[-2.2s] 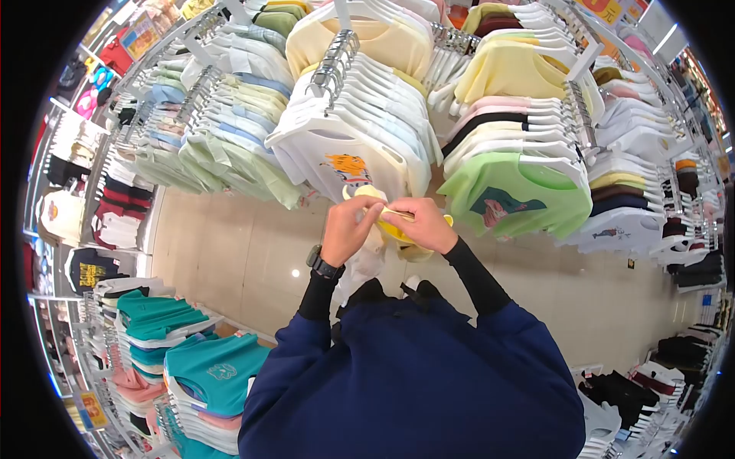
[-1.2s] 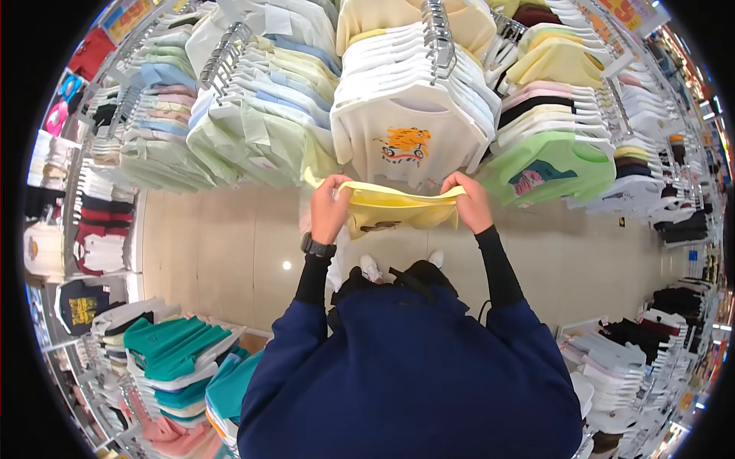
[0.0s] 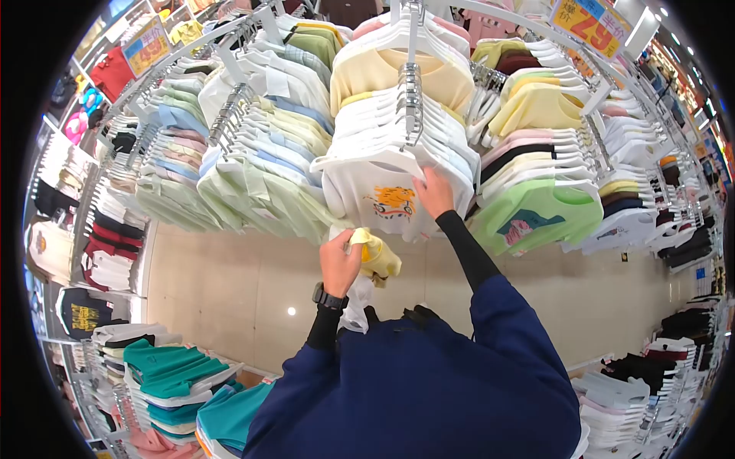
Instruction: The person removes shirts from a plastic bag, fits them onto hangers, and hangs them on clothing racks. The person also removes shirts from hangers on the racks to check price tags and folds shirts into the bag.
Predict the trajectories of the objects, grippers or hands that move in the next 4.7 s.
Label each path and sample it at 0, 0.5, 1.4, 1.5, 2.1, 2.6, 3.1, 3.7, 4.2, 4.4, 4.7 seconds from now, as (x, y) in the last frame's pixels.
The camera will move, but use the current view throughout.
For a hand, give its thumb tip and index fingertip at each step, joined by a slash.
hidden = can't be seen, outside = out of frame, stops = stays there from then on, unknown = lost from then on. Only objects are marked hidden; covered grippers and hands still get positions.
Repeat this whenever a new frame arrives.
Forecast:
yellow printed T-shirt: (376, 255) (370, 253) (373, 233) (376, 240) (401, 234) (444, 260) (415, 252) (401, 264) (403, 255) (397, 247) (405, 240)
white plastic hanger: (400, 157) (449, 187) (439, 262) (440, 259) (433, 249) (445, 252) (437, 249) (379, 239) (370, 249) (376, 239) (398, 234)
translucent plastic bag: (356, 301) (354, 298) (355, 270) (358, 273) (399, 288) (391, 285) (391, 296) (352, 307) (349, 310) (355, 308) (368, 298)
left hand: (359, 238)/(360, 231) (349, 231)/(346, 227) (353, 205)/(348, 203) (358, 209)/(353, 206) (409, 249)/(402, 223) (418, 253)/(423, 239) (400, 253)/(406, 234) (347, 256)/(345, 241) (341, 260)/(343, 243) (352, 256)/(351, 239) (374, 247)/(374, 230)
right hand: (414, 181)/(421, 170) (470, 213)/(477, 206) (459, 283)/(460, 271) (454, 282)/(457, 270) (436, 270)/(443, 260) (461, 263)/(465, 251) (439, 250)/(440, 246) (457, 234)/(456, 224) (468, 227)/(462, 215) (460, 229)/(449, 218) (440, 236)/(426, 215)

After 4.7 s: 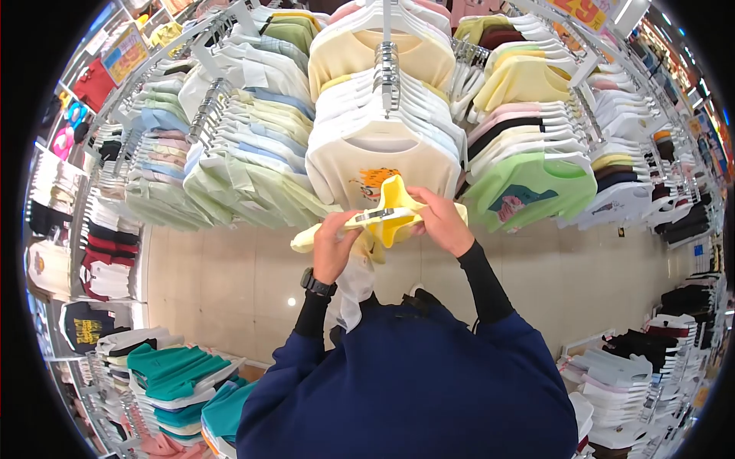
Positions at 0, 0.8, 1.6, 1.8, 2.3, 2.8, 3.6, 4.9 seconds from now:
yellow printed T-shirt: (387, 220) (394, 225) (389, 212) (390, 208) (389, 208) (389, 199) (385, 186) (385, 186)
white plastic hanger: (379, 215) (388, 203) (406, 168) (396, 171) (375, 157) (389, 140) (379, 136) (379, 136)
translucent plastic bag: (354, 282) (353, 276) (324, 258) (326, 261) (333, 260) (329, 243) (369, 245) (515, 292)
left hand: (357, 230)/(356, 212) (363, 220)/(363, 205) (334, 198)/(328, 176) (336, 194)/(330, 180) (321, 189)/(314, 178) (338, 169)/(330, 159) (326, 182)/(327, 173) (517, 252)/(515, 256)
right hand: (424, 214)/(408, 194) (423, 217)/(431, 203) (444, 192)/(456, 183) (438, 193)/(449, 180) (474, 200)/(482, 182) (445, 173)/(448, 159) (381, 241)/(390, 219) (543, 273)/(544, 279)

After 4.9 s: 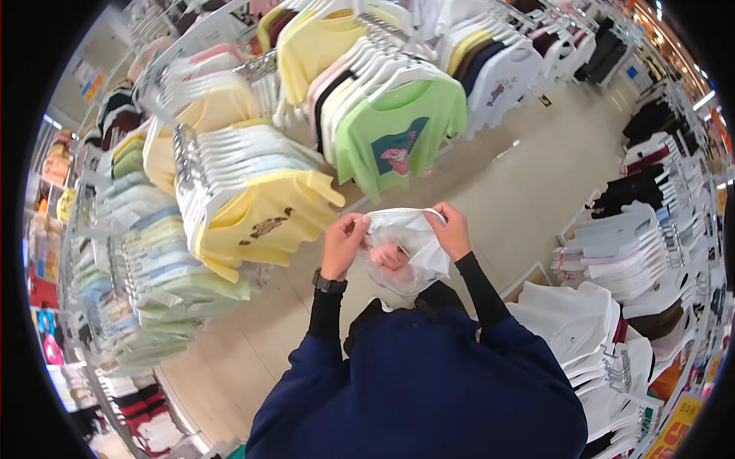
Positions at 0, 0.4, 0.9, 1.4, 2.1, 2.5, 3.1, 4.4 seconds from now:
translucent plastic bag: (402, 255) (495, 216) (550, 178) (563, 136) (612, 113) (617, 94) (609, 76) (608, 81)
pink printed T-shirt: (388, 256) hidden hidden hidden (610, 110) (611, 101) (605, 76) (601, 82)
left hand: (368, 220)/(373, 224) (505, 190)/(500, 198) (567, 152)/(564, 157) (574, 108)/(570, 111) (608, 95)/(606, 96) (611, 78)/(610, 79) (598, 61)/(597, 62) (599, 68)/(600, 71)
right hand: (427, 214)/(435, 217) (490, 219)/(488, 215) (525, 186)/(522, 185) (545, 140)/(546, 140) (614, 116)/(615, 113) (617, 105)/(615, 101) (610, 81)/(608, 78) (607, 73)/(600, 72)

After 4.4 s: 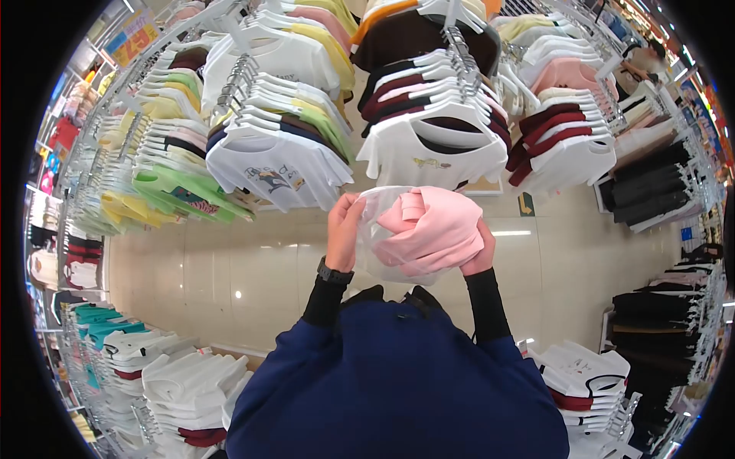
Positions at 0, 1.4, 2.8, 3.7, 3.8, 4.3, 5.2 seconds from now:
translucent plastic bag: (385, 239) (328, 230) (199, 236) (229, 262) (232, 266) (297, 261) (573, 220)
pink printed T-shirt: (430, 229) (367, 221) (255, 229) (266, 183) (287, 190) (391, 241) (595, 197)
left hand: (362, 198)/(364, 205) (364, 217)/(355, 211) (258, 251)/(237, 224) (228, 238)/(227, 231) (238, 238)/(238, 230) (362, 215)/(372, 223) (586, 176)/(586, 186)
right hand: (480, 216)/(460, 205) (398, 224)/(411, 197) (248, 200)/(246, 201) (284, 156)/(284, 132) (315, 165)/(312, 149) (464, 247)/(464, 239) (594, 193)/(593, 185)

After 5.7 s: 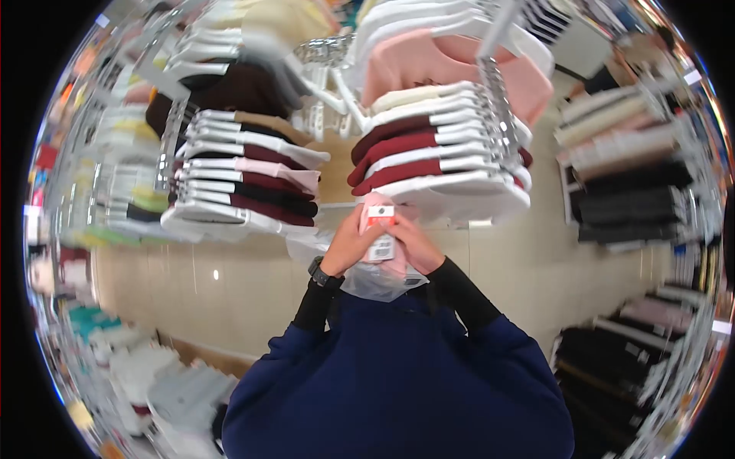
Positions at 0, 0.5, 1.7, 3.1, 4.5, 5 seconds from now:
translucent plastic bag: (362, 264) (424, 305) (632, 146) outside outside (231, 1)
pink printed T-shirt: (382, 233) (426, 285) (621, 125) outside outside outside
left hand: (383, 226)/(381, 210) (482, 330)/(464, 314) (618, 107)/(611, 103) outside outside (225, 5)/(217, 6)
right hand: (390, 218)/(375, 210) (376, 227)/(372, 237) (625, 121)/(606, 106) outside outside outside

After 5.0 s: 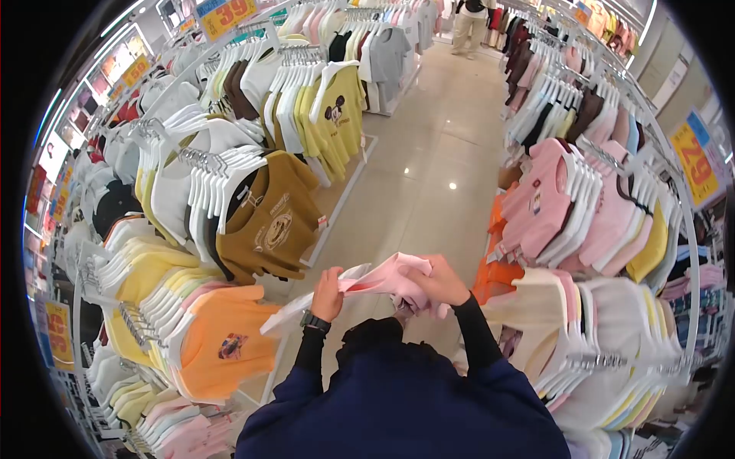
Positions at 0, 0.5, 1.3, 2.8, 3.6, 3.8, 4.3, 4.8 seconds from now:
translucent plastic bag: (299, 310) (284, 219) (347, 143) (379, 84) (377, 97) (379, 91) (384, 92) (362, 107)
pink printed T-shirt: (399, 283) (380, 162) (375, 99) (362, 79) (379, 88) (376, 82) (370, 84) (372, 96)
white plastic hanger: (330, 72) (330, 72) (330, 72) (328, 74) (346, 63) (354, 63) (341, 52) (327, 81)
left hand: (337, 289)/(338, 271) (319, 169)/(312, 169) (341, 114)/(341, 118) (358, 82)/(355, 82) (363, 92)/(359, 93) (356, 86)/(354, 87) (355, 86)/(354, 85) (354, 98)/(349, 100)
right hand: (403, 269)/(397, 265) (406, 131)/(404, 136) (395, 81)/(394, 86) (345, 64)/(334, 57) (355, 53)/(347, 47) (360, 53)/(352, 49) (338, 48)/(334, 56) (328, 76)/(325, 82)

